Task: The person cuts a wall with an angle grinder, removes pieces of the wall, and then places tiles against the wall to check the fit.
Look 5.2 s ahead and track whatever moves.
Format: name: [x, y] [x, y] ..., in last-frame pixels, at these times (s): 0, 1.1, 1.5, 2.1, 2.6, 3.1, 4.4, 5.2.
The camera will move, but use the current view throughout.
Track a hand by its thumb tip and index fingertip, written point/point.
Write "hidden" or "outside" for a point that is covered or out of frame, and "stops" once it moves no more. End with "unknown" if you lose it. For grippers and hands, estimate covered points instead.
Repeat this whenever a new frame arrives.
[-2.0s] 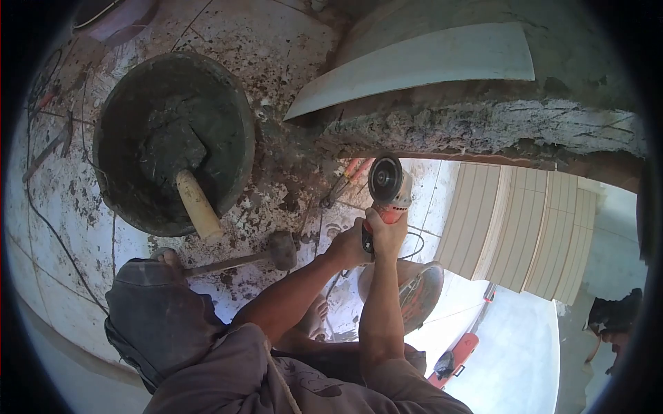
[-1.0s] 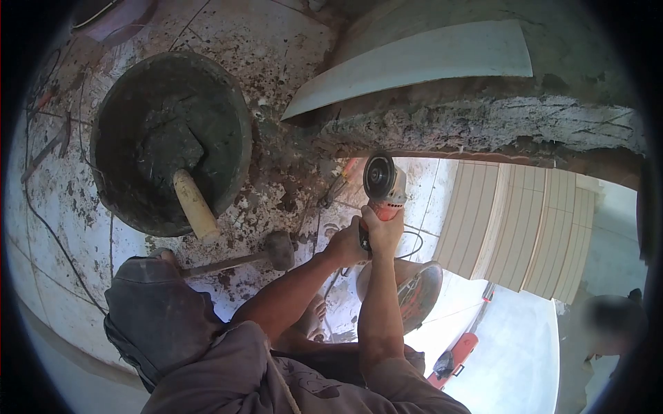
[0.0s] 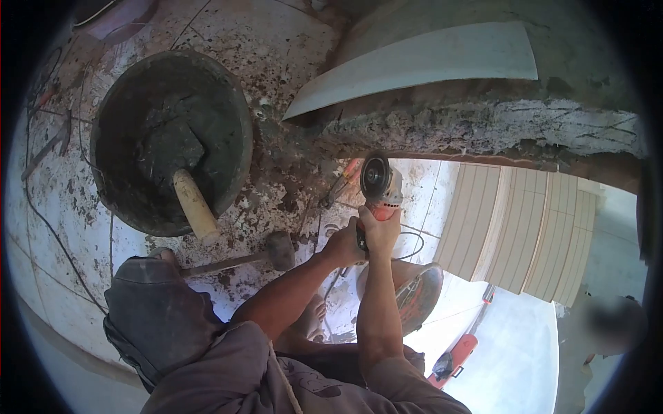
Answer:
red and black angle grinder: [379, 203] [364, 201] [374, 204] [374, 204] [383, 205] [404, 205] [431, 208] [455, 211]
left hand: [373, 255]/[360, 225] [366, 255]/[350, 225] [370, 257]/[355, 227] [371, 259]/[352, 227] [379, 260]/[360, 228] [392, 260]/[376, 227] [413, 270]/[397, 231] [427, 274]/[412, 233]
right hand: [363, 207]/[386, 203] [350, 208]/[372, 207] [360, 208]/[380, 204] [361, 212]/[378, 211] [371, 212]/[389, 212] [393, 213]/[409, 208] [419, 221]/[429, 211] [446, 226]/[453, 212]

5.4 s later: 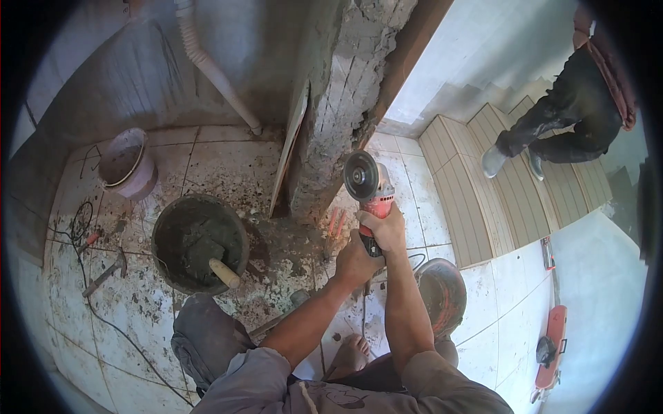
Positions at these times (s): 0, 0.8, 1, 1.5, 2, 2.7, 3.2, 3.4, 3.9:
red and black angle grinder: [374, 203] [377, 197] [379, 194] [380, 191] [381, 188] [383, 185] [385, 183] stops
left hand: [389, 256]/[361, 234] [396, 256]/[363, 219] [398, 256]/[363, 220] [396, 249]/[363, 226] [401, 249]/[363, 223] [402, 250]/[364, 221] [401, 247]/[367, 222] [403, 249]/[370, 221] [403, 246]/[373, 218]
right hand: [361, 214]/[377, 205] [364, 208]/[379, 202] [365, 206]/[380, 199] [368, 204]/[382, 196] [368, 200]/[382, 192] unknown

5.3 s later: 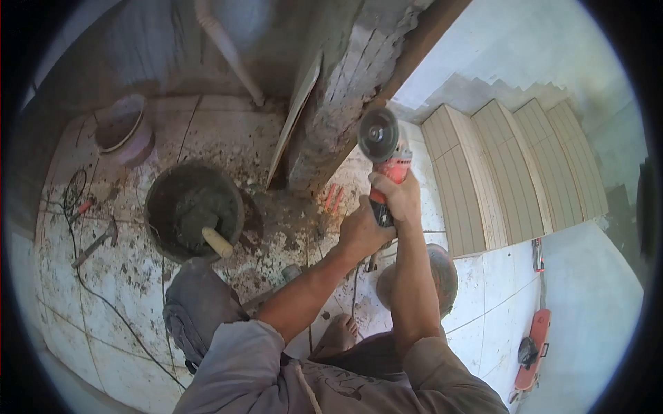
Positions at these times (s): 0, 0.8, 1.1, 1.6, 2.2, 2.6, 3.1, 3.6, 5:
red and black angle grinder: [388, 168] [341, 230] [337, 230] [336, 227] [336, 223] [334, 225] [326, 242] [343, 243] [364, 231]
left hand: [401, 229]/[367, 203] [361, 270]/[337, 259] [356, 266]/[334, 256] [354, 261]/[333, 253] [353, 258]/[333, 251] [353, 261]/[332, 253] [349, 277]/[323, 270] [351, 282]/[329, 269] [320, 212]/[311, 202]
right hand: [376, 177]/[384, 168] [332, 238]/[341, 231] [327, 237]/[340, 231] [325, 234]/[339, 228] [326, 230]/[339, 224] [326, 232]/[337, 226] [321, 249]/[327, 244] [338, 246]/[335, 247] [357, 228]/[360, 229]

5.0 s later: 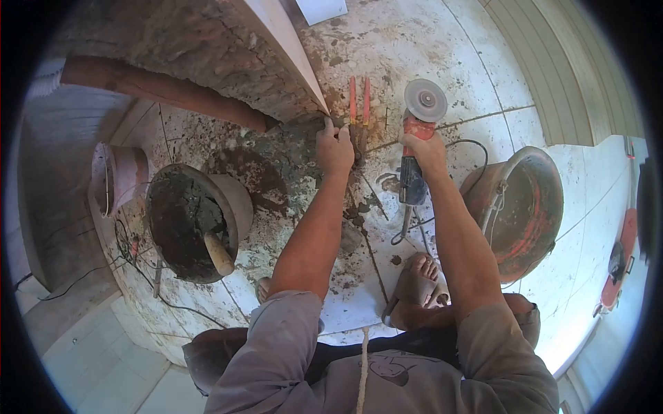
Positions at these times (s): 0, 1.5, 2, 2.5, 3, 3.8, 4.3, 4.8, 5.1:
red and black angle grinder: [418, 138] [421, 126] [424, 119] [415, 126] [417, 135] stops
long white cut tile: [159, 103] [159, 103] [159, 103] [159, 103] [149, 79] [194, 133] [210, 110] [211, 83] [219, 79]
left hand: [344, 130]/[328, 119] [357, 191]/[347, 201] [366, 205]/[355, 204] [142, 162]/[155, 136] [90, 176]/[99, 153] [152, 170]/[162, 130] [170, 141]/[174, 105] [167, 89]/[155, 71] [175, 83]/[162, 66]
right hand: [406, 138]/[412, 135] [404, 132]/[426, 134] [395, 149]/[429, 147] [329, 169]/[351, 167] [138, 98]/[167, 87] [221, 124]/[250, 102] [241, 92]/[272, 75] [239, 48]/[267, 42] [258, 48]/[282, 48]

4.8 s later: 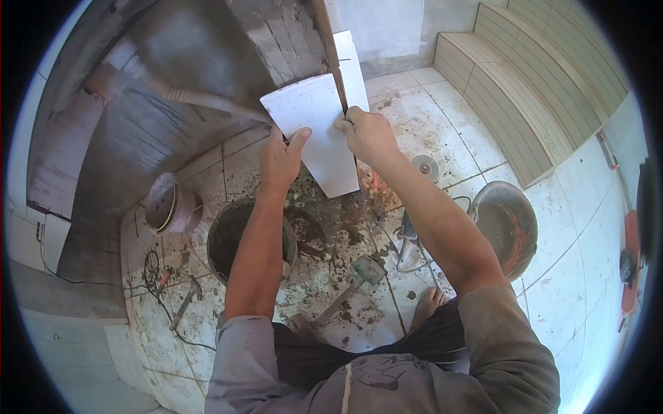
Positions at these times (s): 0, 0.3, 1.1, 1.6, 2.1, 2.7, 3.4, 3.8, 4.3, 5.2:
long white cut tile: [320, 137] [322, 137] [323, 137] [306, 136] [294, 143] [290, 151] [293, 147] [294, 150] [290, 155] [268, 124]
left hand: [308, 130]/[293, 121] [311, 129]/[296, 121] [313, 127]/[297, 128] [315, 125]/[304, 127] [314, 125]/[298, 123] [304, 129]/[293, 128] [314, 118]/[295, 120] [309, 125]/[292, 121] [271, 141]/[270, 131] [230, 81]/[239, 84]
right hand: [340, 123]/[348, 124] [345, 126]/[353, 128] [366, 145]/[368, 150] [328, 193]/[355, 184] [357, 179]/[333, 185] [358, 177]/[337, 182] [362, 175]/[340, 179] [356, 183]/[343, 191] [357, 174]/[360, 172] [406, 191]/[412, 190]

